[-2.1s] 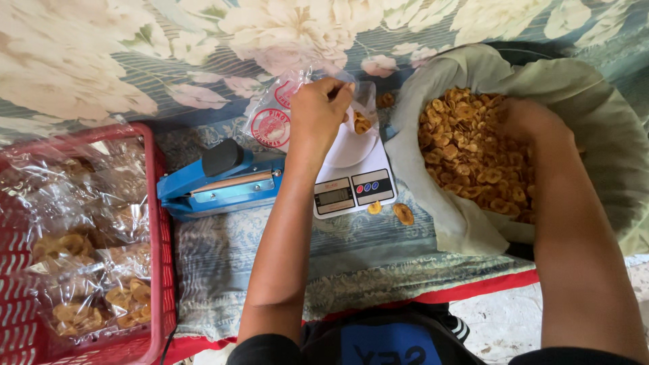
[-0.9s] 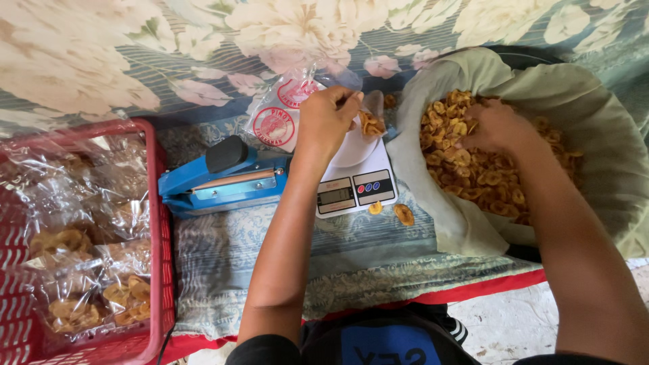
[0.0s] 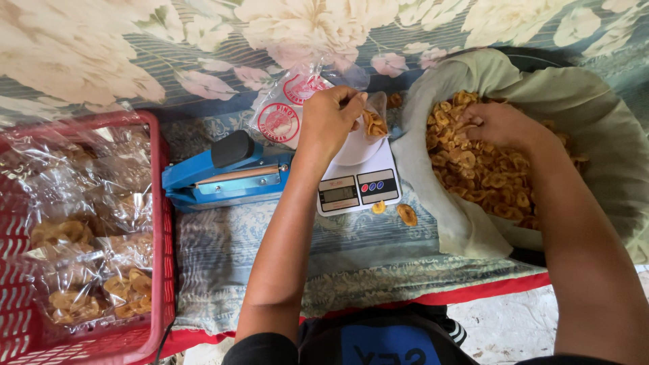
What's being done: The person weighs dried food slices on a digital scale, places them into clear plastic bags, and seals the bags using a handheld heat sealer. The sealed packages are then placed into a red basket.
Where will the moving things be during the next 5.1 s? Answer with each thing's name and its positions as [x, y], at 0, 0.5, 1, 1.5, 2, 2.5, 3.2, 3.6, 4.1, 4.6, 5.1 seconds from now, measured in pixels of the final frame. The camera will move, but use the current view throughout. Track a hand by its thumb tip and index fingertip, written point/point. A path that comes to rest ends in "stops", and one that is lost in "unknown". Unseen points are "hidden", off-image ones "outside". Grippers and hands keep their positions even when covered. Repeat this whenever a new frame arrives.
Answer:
clear plastic bag of banana chips: [374, 120] [371, 120] [368, 118] [369, 121] [358, 117] [350, 106] [346, 99] [341, 119] stops
small handful of banana chips: [469, 122] [439, 100] [380, 92] [380, 104] hidden hidden hidden hidden hidden hidden hidden
left hand: [364, 96]/[362, 102] [362, 93]/[359, 101] [356, 92]/[358, 96] [360, 93]/[359, 99] [349, 89]/[349, 94] [338, 79]/[339, 82] [324, 62]/[324, 69] [343, 136]/[339, 125] [340, 147]/[328, 132] [318, 125]/[318, 108] [319, 128]/[319, 111]
right hand: [466, 137]/[462, 124] [444, 106]/[444, 98] [384, 99]/[387, 93] [383, 110]/[391, 102] [372, 122]/[377, 111] [379, 97]/[379, 93] [379, 69]/[381, 72] [385, 131]/[380, 126] [389, 145]/[386, 138] [422, 99]/[419, 92] [467, 122]/[460, 119]

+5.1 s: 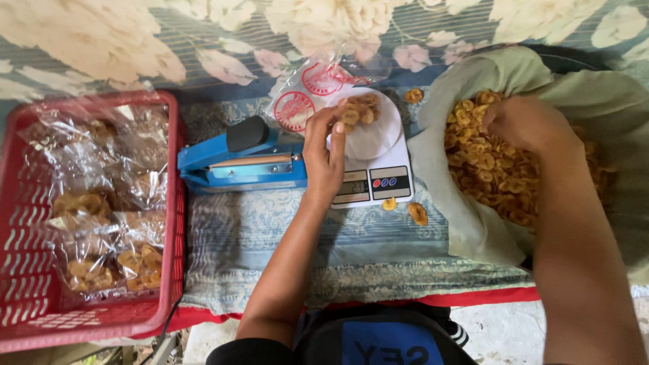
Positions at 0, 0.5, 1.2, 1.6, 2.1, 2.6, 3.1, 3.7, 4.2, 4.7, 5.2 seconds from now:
single banana chip: hidden hidden hidden [476, 142] [403, 164] hidden hidden hidden hidden hidden hidden
left hand: [340, 122]/[341, 105] [345, 126]/[346, 114] [340, 127]/[343, 116] [356, 140]/[352, 121] [364, 163]/[351, 128] [367, 123]/[371, 111] [359, 140]/[357, 128] [338, 117]/[335, 100] [339, 119]/[336, 102] [353, 151]/[348, 124] [370, 144]/[367, 134]
right hand: [493, 128]/[486, 124] [491, 153]/[496, 144] [467, 168]/[454, 147] [479, 150]/[478, 140] [406, 173]/[406, 158] [390, 129]/[388, 118] [402, 110]/[401, 102] [437, 103]/[435, 100] [436, 102]/[434, 99] [394, 160]/[389, 153] [387, 138]/[388, 130]

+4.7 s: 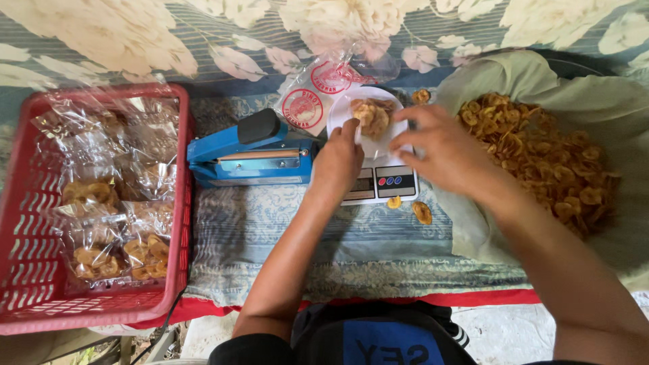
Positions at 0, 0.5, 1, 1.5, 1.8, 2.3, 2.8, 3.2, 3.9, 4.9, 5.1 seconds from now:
clear plastic bag of banana chips: [372, 122] [371, 116] [373, 117] [373, 121] [375, 121] [372, 124] [367, 125] [388, 106] [391, 113] [396, 103] [381, 99]
left hand: [359, 149]/[355, 122] [377, 142]/[374, 132] [367, 137]/[365, 126] [366, 150]/[362, 130] [364, 127]/[353, 104] [339, 115]/[335, 98] [357, 156]/[348, 132] [354, 83]/[352, 82] [347, 76]/[348, 74] [378, 93]/[381, 89] [368, 87]/[366, 86]
right hand: [400, 159]/[396, 151] [394, 136]/[395, 128] [395, 135]/[392, 134] [465, 129]/[470, 125] [489, 112]/[494, 103] [431, 127]/[430, 122] [396, 181]/[384, 163] [426, 98]/[425, 89] [433, 98]/[429, 90] [424, 63]/[429, 33] [405, 79]/[403, 75]

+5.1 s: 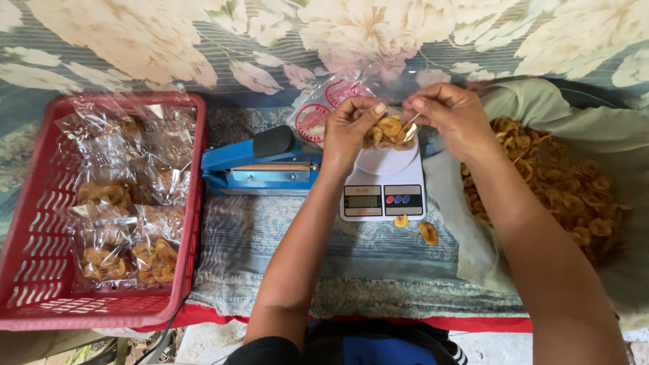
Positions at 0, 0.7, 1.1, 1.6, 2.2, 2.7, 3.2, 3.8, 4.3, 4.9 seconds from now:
clear plastic bag of banana chips: [391, 120] [391, 110] [390, 111] [391, 121] [378, 139] [274, 129] [261, 180] [260, 181] [258, 178] [254, 179]
left hand: [379, 107]/[378, 106] [374, 107]/[380, 105] [370, 103]/[380, 105] [377, 106]/[386, 103] [353, 122]/[356, 111] [290, 203]/[300, 199] [252, 194]/[265, 195] [255, 190]/[268, 196] [247, 188]/[265, 191] [236, 191]/[253, 194]
right hand: [416, 102]/[414, 98] [420, 94]/[406, 99] [427, 88]/[419, 88] [419, 92]/[411, 90] [400, 103]/[391, 103] [278, 113]/[277, 108] [295, 185]/[277, 176] [303, 191]/[275, 190] [305, 193]/[277, 187] [295, 198]/[273, 184]

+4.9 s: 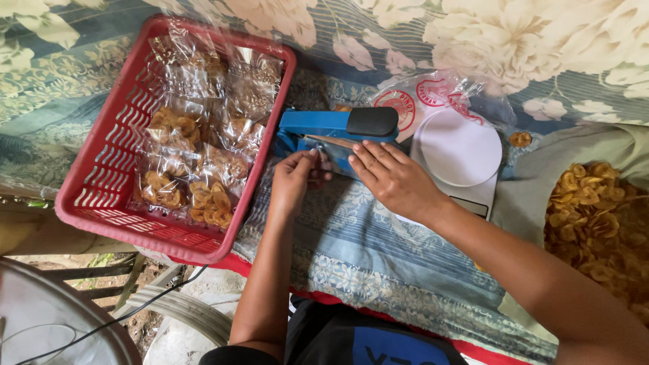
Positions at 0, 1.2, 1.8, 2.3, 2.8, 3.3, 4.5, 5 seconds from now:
left hand: [311, 150]/[324, 158] [330, 156]/[343, 165] [339, 165]/[349, 169] [334, 159]/[346, 169] [337, 163]/[347, 169] stops
right hand: [372, 179]/[356, 158] [390, 172]/[373, 155] [388, 170]/[372, 152] [377, 176]/[359, 155] [379, 176]/[359, 156] [380, 176]/[360, 157] [350, 82]/[332, 69] [316, 122]/[315, 87]

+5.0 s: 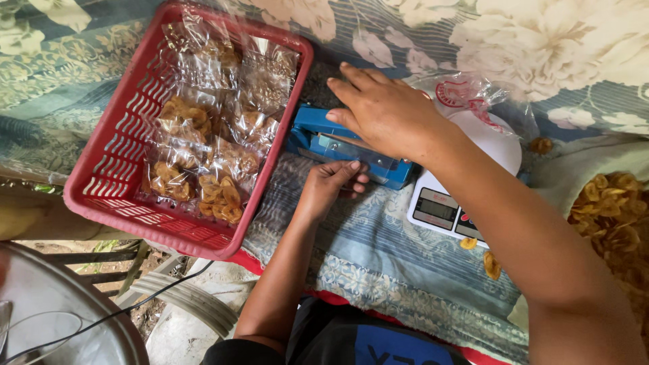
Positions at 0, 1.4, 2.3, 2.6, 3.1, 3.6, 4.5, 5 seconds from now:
right hand: [335, 118]/[335, 82] [343, 121]/[347, 98] [344, 123]/[346, 102] [346, 123]/[346, 103] [346, 123]/[347, 99] [349, 121]/[351, 97] [348, 120]/[351, 97] [347, 122]/[348, 102]

